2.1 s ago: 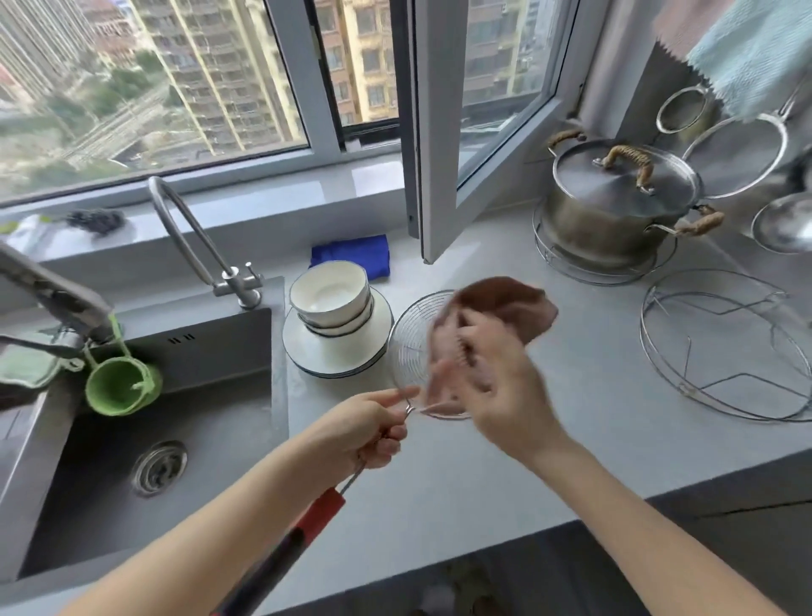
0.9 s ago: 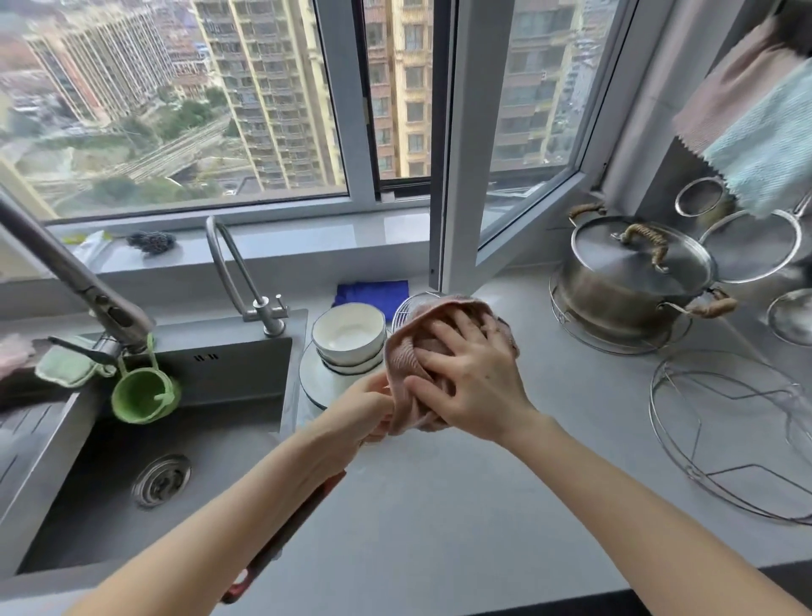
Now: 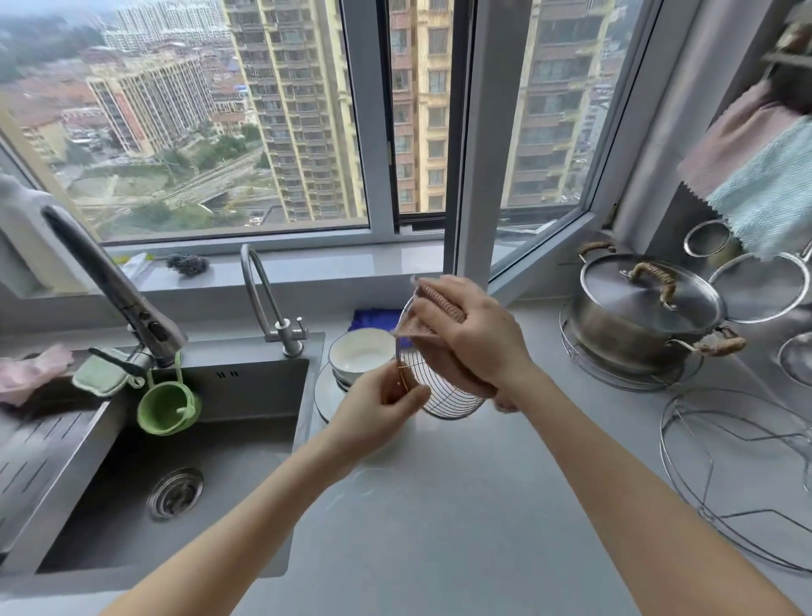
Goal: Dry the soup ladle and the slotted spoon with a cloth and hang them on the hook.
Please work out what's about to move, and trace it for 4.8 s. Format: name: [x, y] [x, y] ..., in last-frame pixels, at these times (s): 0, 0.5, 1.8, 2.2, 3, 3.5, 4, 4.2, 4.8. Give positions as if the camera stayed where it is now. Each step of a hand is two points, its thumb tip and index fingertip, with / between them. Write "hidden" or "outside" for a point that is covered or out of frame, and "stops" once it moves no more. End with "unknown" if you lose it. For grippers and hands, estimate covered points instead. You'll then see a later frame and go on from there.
wire skimmer with red and black handle: [438, 381] [424, 295] [504, 240] [402, 332] [458, 428] [461, 404] [483, 449] [464, 425] [429, 430]
dusty pink drying cloth: [438, 340] [441, 344] [476, 387] [497, 385] [519, 354] [405, 432] [483, 402] [515, 416] outside
left hand: [434, 388]/[420, 394] [421, 339]/[411, 352] [398, 330]/[405, 363] [369, 269]/[361, 309] [393, 439]/[434, 403] [383, 454]/[434, 420] [417, 479]/[460, 413] [399, 462]/[441, 401] [341, 497]/[408, 399]
right hand: [415, 301]/[413, 285] [484, 296]/[460, 310] [467, 343]/[456, 357] [510, 428]/[510, 406] [526, 267]/[524, 281] [421, 468]/[379, 395] [503, 413]/[458, 396] [514, 451]/[500, 395] outside

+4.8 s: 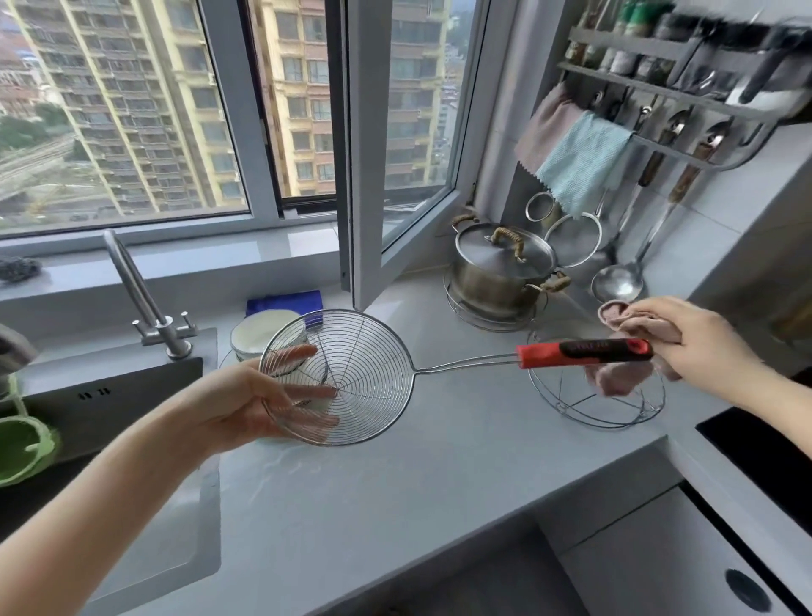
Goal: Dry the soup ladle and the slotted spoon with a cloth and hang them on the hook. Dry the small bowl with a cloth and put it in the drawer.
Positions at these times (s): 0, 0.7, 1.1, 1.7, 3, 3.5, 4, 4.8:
wire skimmer with red and black handle: [355, 376] [535, 331] [608, 325] [591, 340] [640, 290] [633, 287] [633, 287] hidden
dusty pink drying cloth: [624, 368] [653, 285] [676, 268] [667, 279] [732, 277] [709, 277] [550, 285] [339, 317]
left hand: [292, 430]/[332, 351] [489, 377]/[502, 339] [560, 315]/[543, 298] [667, 272]/[658, 247] [700, 213]/[694, 199] [675, 223]/[658, 215] [466, 283]/[465, 289] [254, 357]/[249, 361]
right hand: [634, 344]/[616, 322] [711, 211]/[683, 212] [700, 214]/[693, 215] [669, 223]/[671, 226] [744, 214]/[749, 221] [706, 225]/[717, 224] [542, 240]/[522, 242] [326, 257]/[322, 271]

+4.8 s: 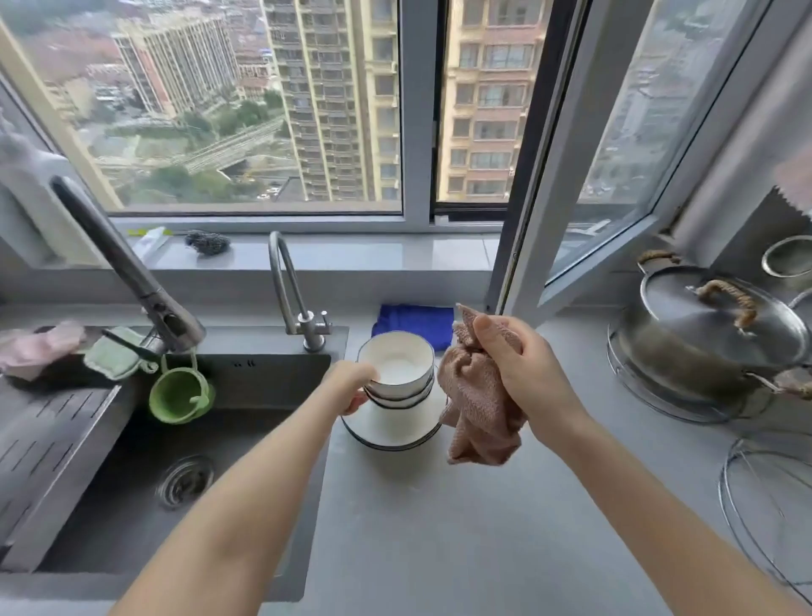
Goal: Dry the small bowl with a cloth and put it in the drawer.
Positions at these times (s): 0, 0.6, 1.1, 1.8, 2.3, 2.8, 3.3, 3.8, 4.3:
dusty pink drying cloth: [477, 394] [475, 394] [395, 305] [363, 408] [357, 376] [380, 437] [416, 333] [364, 318] [409, 305]
small white bowl with dark rim: [396, 361] [378, 333] [359, 323] [318, 377] [298, 372] [323, 393] [334, 356] [321, 354] [310, 354]
left hand: [373, 382]/[367, 385] [358, 331]/[372, 314] [364, 298]/[375, 317] [359, 343]/[383, 380] [353, 317]/[385, 340] [372, 349]/[393, 381] [324, 344]/[347, 356] [372, 385]/[398, 367] [354, 388]/[362, 380]
right hand: [478, 317]/[467, 326] [484, 319]/[479, 329] [409, 294]/[398, 263] [377, 379]/[347, 393] [341, 406]/[331, 371] [363, 482]/[370, 450] [406, 343]/[419, 304] [335, 296]/[345, 268] [376, 267]/[390, 262]

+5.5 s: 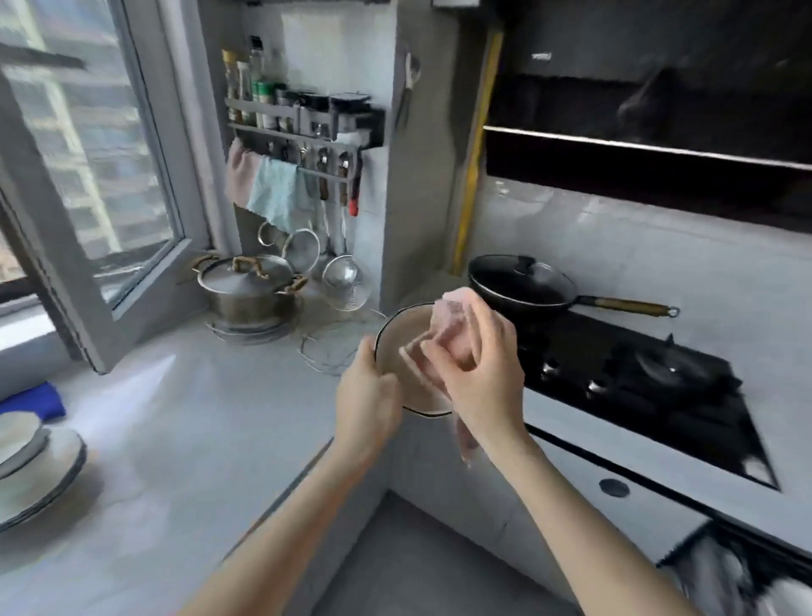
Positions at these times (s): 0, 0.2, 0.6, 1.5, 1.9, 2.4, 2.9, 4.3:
dusty pink drying cloth: [447, 340] [600, 363] [764, 434] outside outside outside outside outside
small white bowl with dark rim: [412, 361] [592, 391] [758, 454] outside outside outside outside outside
left hand: [385, 387]/[398, 359] [517, 389]/[523, 374] [712, 395]/[704, 418] outside outside outside outside outside
right hand: [431, 332]/[464, 284] [569, 368]/[628, 313] [737, 439]/[762, 414] outside outside outside outside outside

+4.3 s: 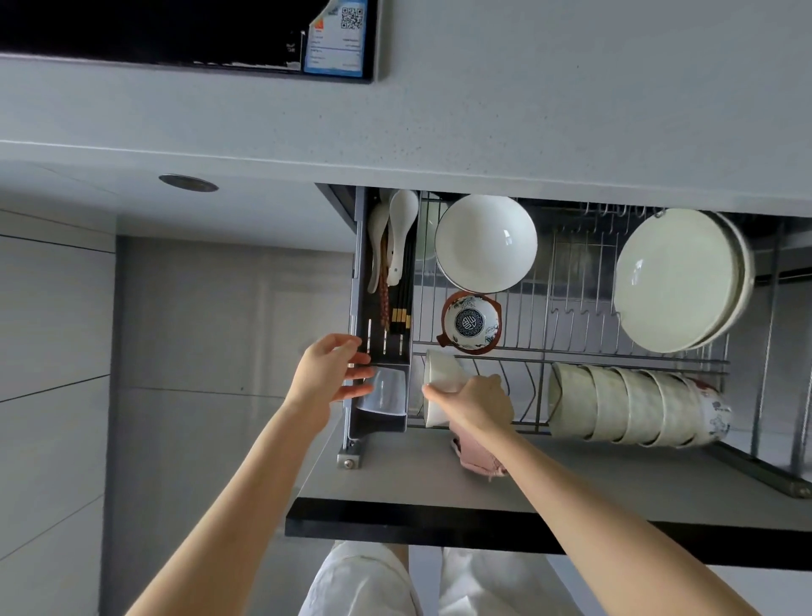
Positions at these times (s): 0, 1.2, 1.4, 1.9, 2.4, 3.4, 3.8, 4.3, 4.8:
dusty pink drying cloth: [477, 451] [380, 436] [205, 472] outside outside outside outside hidden hidden
small white bowl with dark rim: [440, 387] [364, 479] [335, 515] hidden hidden hidden hidden hidden hidden
left hand: [352, 346]/[363, 342] [327, 355]/[347, 358] [119, 409]/[180, 379] outside outside outside outside outside unknown
right hand: [423, 385]/[462, 394] [325, 368]/[359, 308] [97, 442]/[127, 332] outside unknown

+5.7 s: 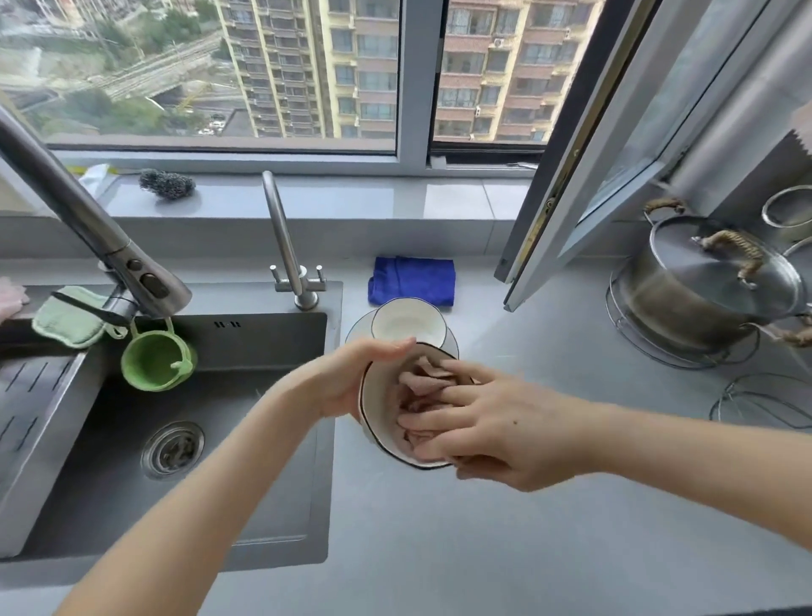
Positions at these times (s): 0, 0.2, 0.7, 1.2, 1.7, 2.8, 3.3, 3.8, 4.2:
dusty pink drying cloth: [425, 396] [437, 390] [429, 401] [450, 355] [465, 410] [444, 420] [440, 410] [441, 423] [452, 377]
small white bowl with dark rim: [406, 404] [417, 403] [435, 379] [460, 338] [440, 403] [454, 372] [448, 368] [431, 390] [420, 357]
left hand: [425, 348]/[445, 379] [443, 346]/[467, 380] [414, 338]/[443, 370] [440, 336]/[449, 336] [461, 330]/[486, 361] [419, 342]/[468, 375] [416, 326]/[439, 347] [416, 353]/[443, 354] [394, 363]/[411, 366]
right hand: [447, 464]/[411, 446] [467, 441]/[446, 434] [413, 434]/[403, 421] [429, 394]/[424, 368] [465, 450]/[446, 419] [427, 433]/[427, 409] [420, 428]/[427, 399] [435, 447]/[438, 424] [454, 382]/[448, 364]

